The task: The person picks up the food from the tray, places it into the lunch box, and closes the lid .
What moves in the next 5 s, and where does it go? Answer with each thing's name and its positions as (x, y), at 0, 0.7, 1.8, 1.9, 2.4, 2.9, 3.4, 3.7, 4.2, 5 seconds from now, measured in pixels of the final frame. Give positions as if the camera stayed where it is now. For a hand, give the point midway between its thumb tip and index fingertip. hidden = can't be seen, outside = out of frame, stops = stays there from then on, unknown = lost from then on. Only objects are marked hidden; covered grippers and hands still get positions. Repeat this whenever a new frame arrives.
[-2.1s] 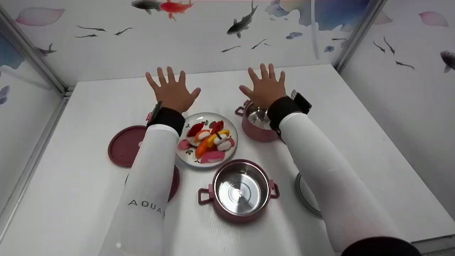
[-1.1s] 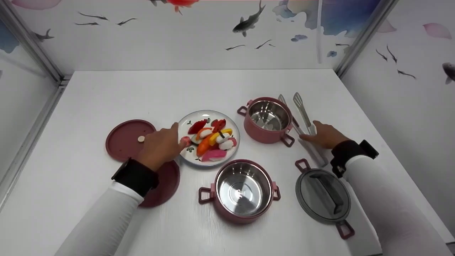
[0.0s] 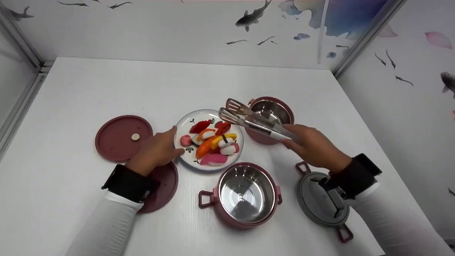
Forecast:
metal tongs: (259, 124) (235, 127) (299, 128) (298, 128) (281, 134) (267, 146) (265, 146) (266, 148) (264, 151) (302, 129)
dark red tuna sushi: (200, 126) (200, 126) (263, 113) (263, 115) (261, 119) (258, 122) stops
yellow egg sushi: (223, 140) (223, 140) (223, 140) (223, 140) (223, 140) (223, 140) (223, 140) (223, 140) (222, 139) (270, 109)
right hand: (283, 136) (255, 138) (316, 144) (315, 144) (304, 150) (291, 159) (286, 157) (287, 158) (287, 161) (324, 143)

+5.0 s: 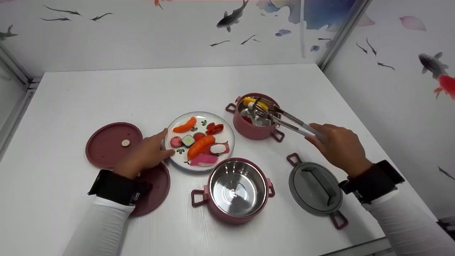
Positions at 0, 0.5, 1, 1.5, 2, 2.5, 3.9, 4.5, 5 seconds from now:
metal tongs: (288, 121) (284, 119) (288, 119) (264, 123) (252, 133) (249, 134) (283, 122) (295, 119) (277, 126)
yellow egg sushi: (255, 105) (255, 107) (252, 114) stops
red shrimp toy food: (215, 128) (215, 128) (215, 128) (215, 128) (215, 128) (215, 128) (243, 98) hidden hidden
right hand: (311, 134) (306, 131) (307, 129) (285, 133) (273, 142) (268, 142) (305, 135) (315, 133) (299, 138)

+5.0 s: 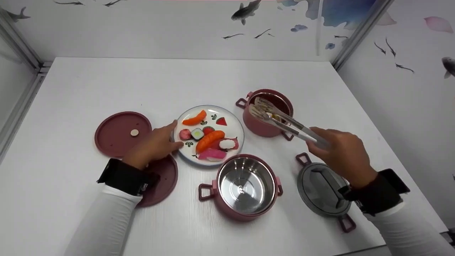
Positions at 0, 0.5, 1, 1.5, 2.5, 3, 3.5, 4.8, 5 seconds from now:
metal tongs: (289, 124) (268, 142) (267, 143) (264, 144) (280, 139) (309, 119) (310, 125) (259, 143) (254, 142)
white and pink sushi: (228, 144) (228, 144) (228, 144) (228, 144) (237, 129) (268, 98) (264, 115) stops
right hand: (312, 138) (295, 150) (293, 150) (290, 149) (304, 149) (330, 136) (334, 141) (277, 149) (273, 148)

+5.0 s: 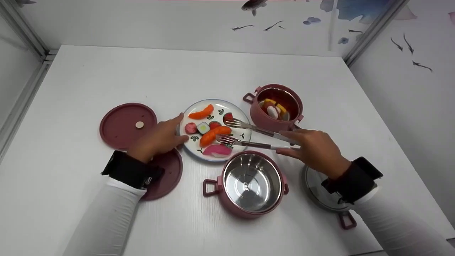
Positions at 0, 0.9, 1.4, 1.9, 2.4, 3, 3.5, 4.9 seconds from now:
metal tongs: (262, 139) (249, 138) (247, 140) (261, 139) (291, 164) (287, 177) (284, 176) (254, 140)
orange toy sausage: (215, 135) (215, 135) (211, 137) (226, 130) (251, 153) (248, 171) (246, 171) (241, 179)
right hand: (281, 145) (269, 145) (267, 148) (285, 149) (316, 175) (315, 187) (313, 185) (277, 146)

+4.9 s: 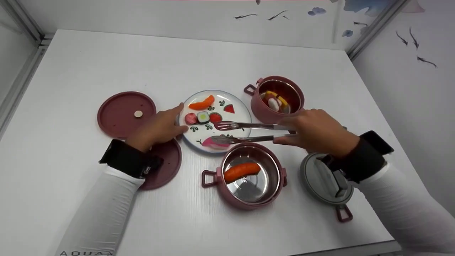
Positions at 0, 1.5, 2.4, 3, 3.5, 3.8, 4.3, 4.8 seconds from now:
metal tongs: (255, 132) (256, 125) (290, 173) (285, 180) (270, 153) (251, 126) (236, 121) (237, 122)
bright pink sushi: (215, 143) (221, 127) (249, 168) (241, 185) stops
right hand: (278, 139) (279, 133) (320, 181) (313, 186) (298, 161) (274, 137) (258, 130) (254, 131)

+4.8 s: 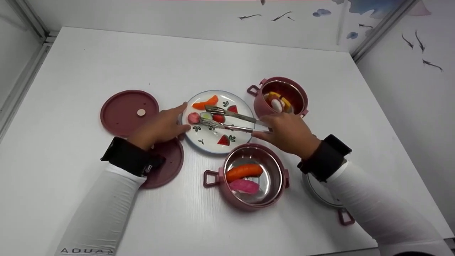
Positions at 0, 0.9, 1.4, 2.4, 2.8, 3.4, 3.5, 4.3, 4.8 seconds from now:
metal tongs: (240, 122) (273, 147) (288, 171) (264, 127) (245, 110) (238, 108) (238, 109) (243, 115) (279, 150)
cucumber maki roll: (206, 117) (232, 131) (251, 155) (245, 159) stops
orange salmon sushi: (205, 103) (205, 103) (205, 103) (205, 103) (205, 103) (205, 103) (205, 103) (213, 108) (241, 134)
right hand: (257, 132) (296, 159) (317, 188) (288, 142) (268, 122) (255, 115) (257, 119) (263, 129) (305, 164)

